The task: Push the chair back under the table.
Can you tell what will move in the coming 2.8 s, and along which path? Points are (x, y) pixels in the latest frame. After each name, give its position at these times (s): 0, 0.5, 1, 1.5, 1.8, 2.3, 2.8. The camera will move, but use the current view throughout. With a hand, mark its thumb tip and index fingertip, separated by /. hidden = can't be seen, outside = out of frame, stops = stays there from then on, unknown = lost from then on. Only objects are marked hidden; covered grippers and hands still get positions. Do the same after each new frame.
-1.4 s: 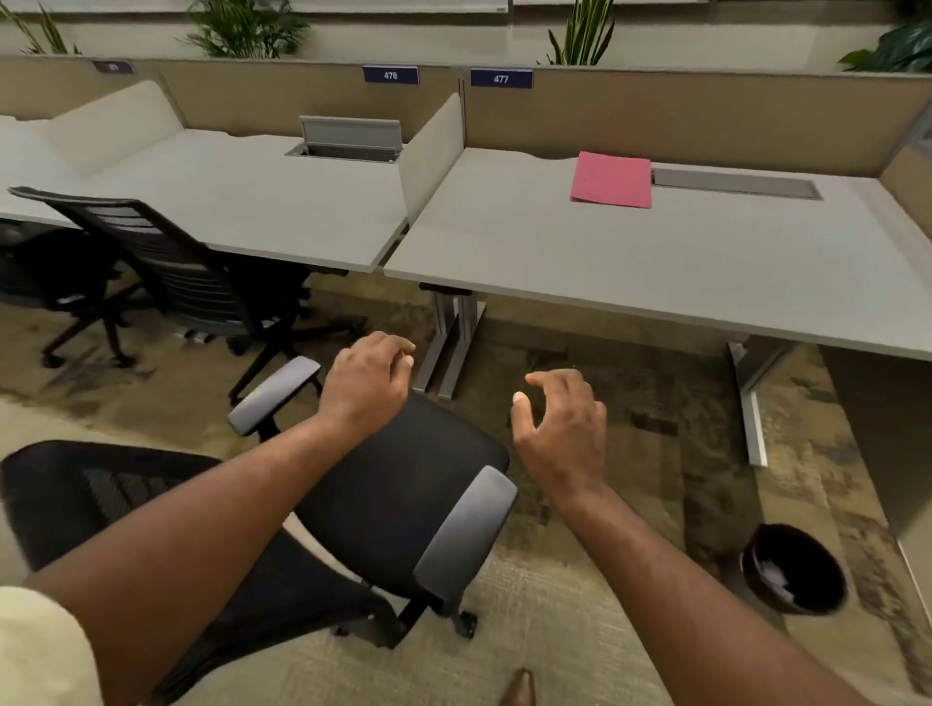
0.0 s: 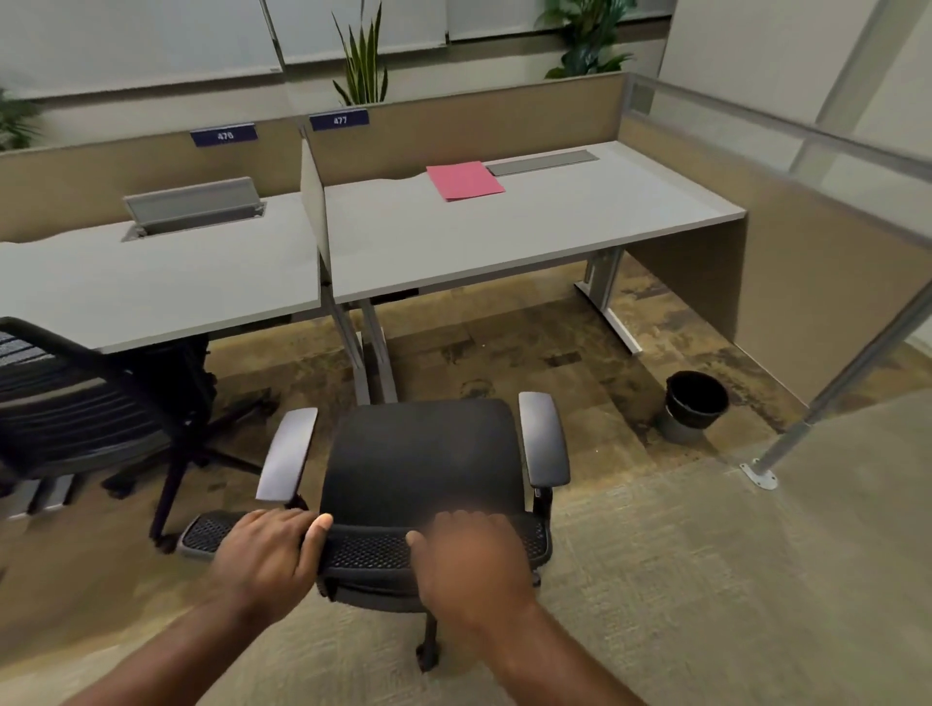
black office chair with gray armrests: (408, 509) (444, 468) (517, 383) (540, 313) (535, 288) (536, 256) (537, 252)
left hand: (322, 516)/(315, 544) (407, 455)/(394, 490) (491, 370)/(484, 400) (525, 292)/(519, 318) (526, 260)/(519, 285) (518, 224)/(514, 248) (517, 216)/(511, 239)
right hand: (412, 535)/(438, 544) (502, 451)/(513, 472) (570, 387)/(579, 382) (590, 308)/(595, 295) (583, 271)/(590, 263) (571, 225)/(578, 224) (566, 214)/(571, 221)

